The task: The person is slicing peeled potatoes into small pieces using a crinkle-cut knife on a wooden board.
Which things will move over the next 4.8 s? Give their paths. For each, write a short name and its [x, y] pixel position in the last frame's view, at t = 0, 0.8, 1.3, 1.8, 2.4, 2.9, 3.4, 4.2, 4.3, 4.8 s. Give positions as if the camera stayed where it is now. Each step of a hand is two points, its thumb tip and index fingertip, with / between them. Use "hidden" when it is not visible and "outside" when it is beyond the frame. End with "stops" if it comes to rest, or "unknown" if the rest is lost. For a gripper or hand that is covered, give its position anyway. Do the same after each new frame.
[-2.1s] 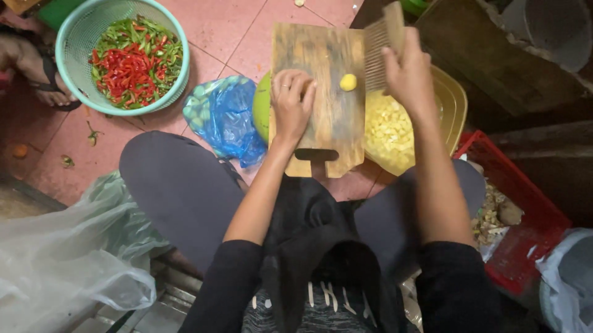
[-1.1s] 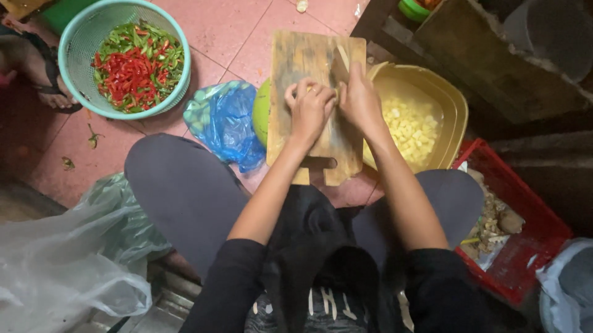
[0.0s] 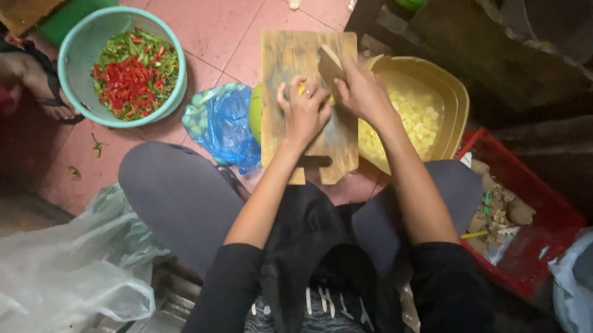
crinkle-cut knife with wooden handle: [330, 67] [361, 82] [340, 83] [317, 80] [315, 86] [353, 97] [341, 87] [359, 85] [346, 91] [348, 86]
small peeled potato: [328, 98] [312, 100] [323, 101] hidden hidden [320, 115] [327, 111] [328, 104] stops
left hand: [328, 105]/[327, 95] [316, 108]/[311, 89] [321, 108]/[320, 102] [319, 110]/[318, 102] [292, 78]/[293, 69] [316, 116]/[321, 106] [327, 110]/[324, 107] [325, 114]/[322, 97] [325, 114]/[322, 98] [325, 114]/[323, 102]
right hand: [337, 79]/[343, 61] [366, 85]/[373, 73] [346, 89]/[355, 75] [326, 97]/[332, 86] [327, 98]/[332, 82] [358, 98]/[367, 83] [343, 91]/[355, 79] [360, 91]/[370, 79] [352, 95]/[362, 83] [350, 92]/[360, 81]

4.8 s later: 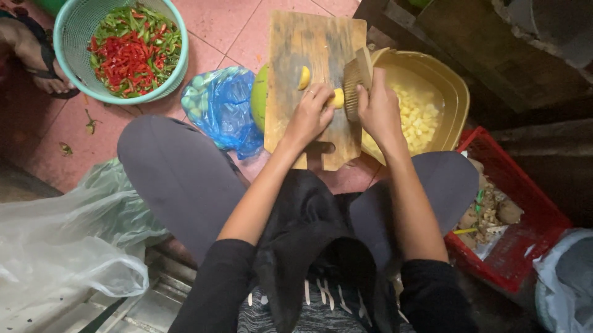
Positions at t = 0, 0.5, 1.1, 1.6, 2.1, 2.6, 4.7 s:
crinkle-cut knife with wooden handle: [358, 80] [346, 68] [418, 83] [428, 67] [353, 65] [318, 51] [458, 92]
small peeled potato: [336, 98] [333, 104] [387, 99] hidden hidden hidden hidden
peeled potato wedge: [304, 78] [304, 78] [304, 78] [312, 70] [317, 82] hidden hidden
left hand: [331, 107]/[331, 95] [333, 107]/[334, 96] [385, 98]/[389, 84] [300, 56]/[295, 39] [316, 82]/[315, 73] [319, 87]/[318, 81] [378, 66]/[376, 40]
right hand: [359, 87]/[370, 76] [347, 88]/[357, 70] [416, 82]/[433, 72] [426, 72]/[441, 59] [355, 69]/[365, 52] [324, 74]/[332, 57] [463, 93]/[467, 87]

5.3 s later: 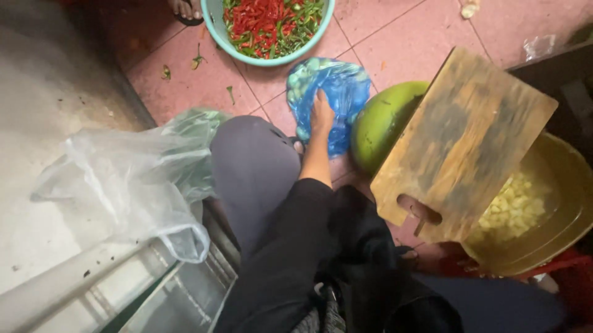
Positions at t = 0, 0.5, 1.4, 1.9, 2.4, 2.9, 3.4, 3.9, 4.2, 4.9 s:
crinkle-cut knife with wooden handle: hidden hidden outside [575, 164] [555, 171] [515, 157] [468, 130] [459, 119] [449, 118] [445, 77]
oval peeled potato: hidden hidden hidden hidden hidden [393, 106] [405, 121] [411, 119] [411, 121] [414, 106]
round peeled potato: hidden hidden [319, 80] [418, 49] [416, 62] [420, 59] stops
left hand: [324, 103]/[321, 90] [319, 91]/[307, 83] [331, 75]/[315, 75] [430, 58]/[418, 39] [416, 82]/[417, 40] [391, 97]/[406, 94] [406, 144]/[420, 125] [406, 135]/[417, 120] [408, 128]/[415, 117] [412, 106]/[413, 102]

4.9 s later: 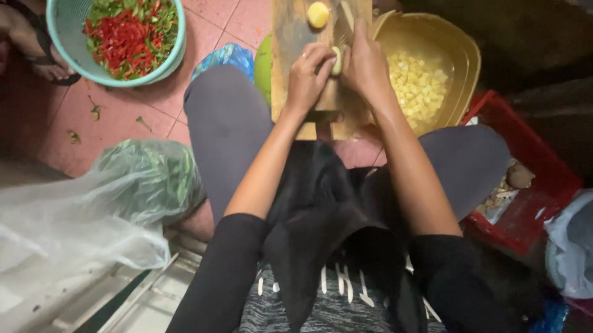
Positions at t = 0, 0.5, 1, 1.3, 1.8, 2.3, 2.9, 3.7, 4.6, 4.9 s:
crinkle-cut knife with wooden handle: [344, 26] [336, 36] [356, 52] [344, 44] [334, 41] [386, 43] [422, 47] [396, 48] [350, 54] [358, 61]
oval peeled potato: [335, 60] [331, 64] [331, 68] [330, 65] [335, 70] [340, 74] [345, 65] [338, 74] stops
left hand: [332, 59]/[331, 55] [329, 63]/[329, 57] [327, 65]/[325, 61] [329, 65]/[327, 61] [329, 66]/[327, 60] [340, 86]/[338, 55] [315, 36]/[309, 14] [335, 79]/[341, 62] [338, 81]/[340, 68] [340, 82]/[338, 68]
right hand: [347, 46]/[356, 29] [335, 55]/[346, 42] [357, 51]/[366, 38] [348, 51]/[359, 30] [337, 60]/[347, 48] [391, 42]/[400, 25] [428, 47]/[437, 37] [399, 49]/[410, 37] [353, 66]/[363, 46] [362, 62]/[373, 42]

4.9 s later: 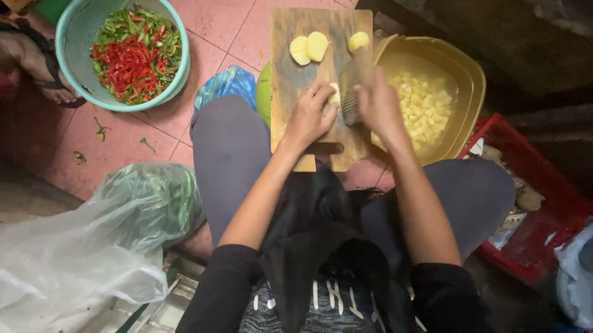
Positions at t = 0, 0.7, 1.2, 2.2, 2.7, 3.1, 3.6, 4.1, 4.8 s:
crinkle-cut knife with wooden handle: [355, 83] [360, 79] [343, 77] [432, 79] [345, 77] [333, 65] [388, 64] [352, 79] [420, 66]
thick potato slice: [317, 45] [317, 45] [317, 45] [329, 50] [324, 100] [322, 97] [330, 96] [334, 98] [373, 91]
left hand: [337, 104]/[334, 91] [337, 102]/[331, 78] [335, 103]/[335, 89] [335, 77]/[339, 54] [322, 111]/[319, 95] [325, 109]/[325, 96] [339, 106]/[329, 81] [333, 109]/[330, 88] [368, 98]/[369, 76]
right hand: [359, 85]/[370, 65] [363, 88]/[376, 76] [350, 94]/[357, 72] [433, 82]/[448, 73] [348, 82]/[364, 57] [334, 86]/[345, 73] [385, 69]/[395, 58] [357, 88]/[370, 73] [420, 73]/[431, 64]

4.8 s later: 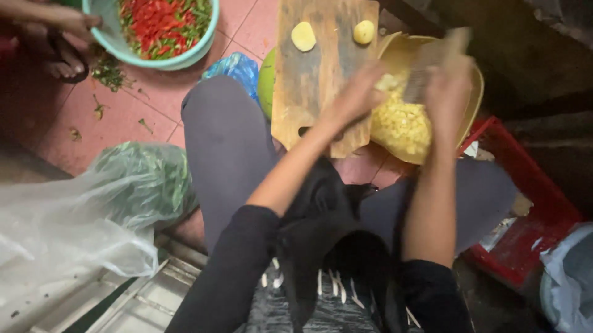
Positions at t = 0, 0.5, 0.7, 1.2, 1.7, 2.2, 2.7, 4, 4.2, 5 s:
crinkle-cut knife with wooden handle: [434, 65] [455, 67] [419, 61] [353, 54] [361, 59] [400, 54] [358, 50] [535, 73] [529, 70] [533, 61]
round peeled potato: [364, 31] [364, 31] [364, 31] [364, 31] [364, 31] [364, 31] [364, 31] [391, 31] [395, 31] [389, 27]
crinkled potato slice: [303, 36] [326, 40] [348, 83] [346, 89] [343, 84] [345, 75] [346, 80] hidden hidden hidden
left hand: [380, 91]/[384, 69] [326, 53]/[323, 32] [342, 91]/[346, 74] [346, 95]/[346, 80] [333, 91]/[343, 71] [350, 90]/[346, 61] [339, 88]/[344, 69] [402, 37]/[403, 16] [381, 41]/[378, 26] [239, 15]/[241, 23]
right hand: [433, 71]/[444, 64] [457, 69]/[467, 60] [421, 64]/[432, 55] [358, 66]/[368, 53] [367, 60]/[377, 47] [402, 55]/[413, 46] [364, 66]/[375, 53] [534, 82]/[554, 74] [527, 78]/[550, 68] [525, 73]/[543, 65]

